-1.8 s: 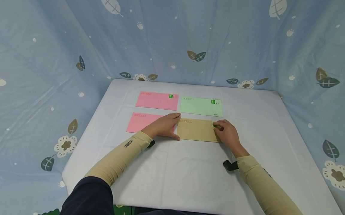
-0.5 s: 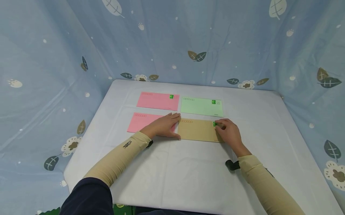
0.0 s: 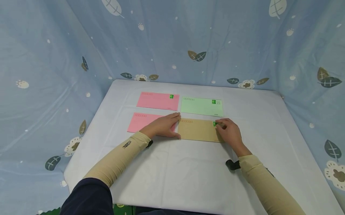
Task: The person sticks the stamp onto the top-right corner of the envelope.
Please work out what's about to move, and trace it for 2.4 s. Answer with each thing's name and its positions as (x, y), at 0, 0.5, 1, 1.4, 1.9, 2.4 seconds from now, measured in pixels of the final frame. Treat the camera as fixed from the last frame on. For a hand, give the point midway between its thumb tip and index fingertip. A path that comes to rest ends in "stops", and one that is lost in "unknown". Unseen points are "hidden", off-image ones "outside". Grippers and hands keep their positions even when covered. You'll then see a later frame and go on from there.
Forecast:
right hand: (217, 124) (217, 123) (218, 122) (218, 122) (222, 120) (227, 120)

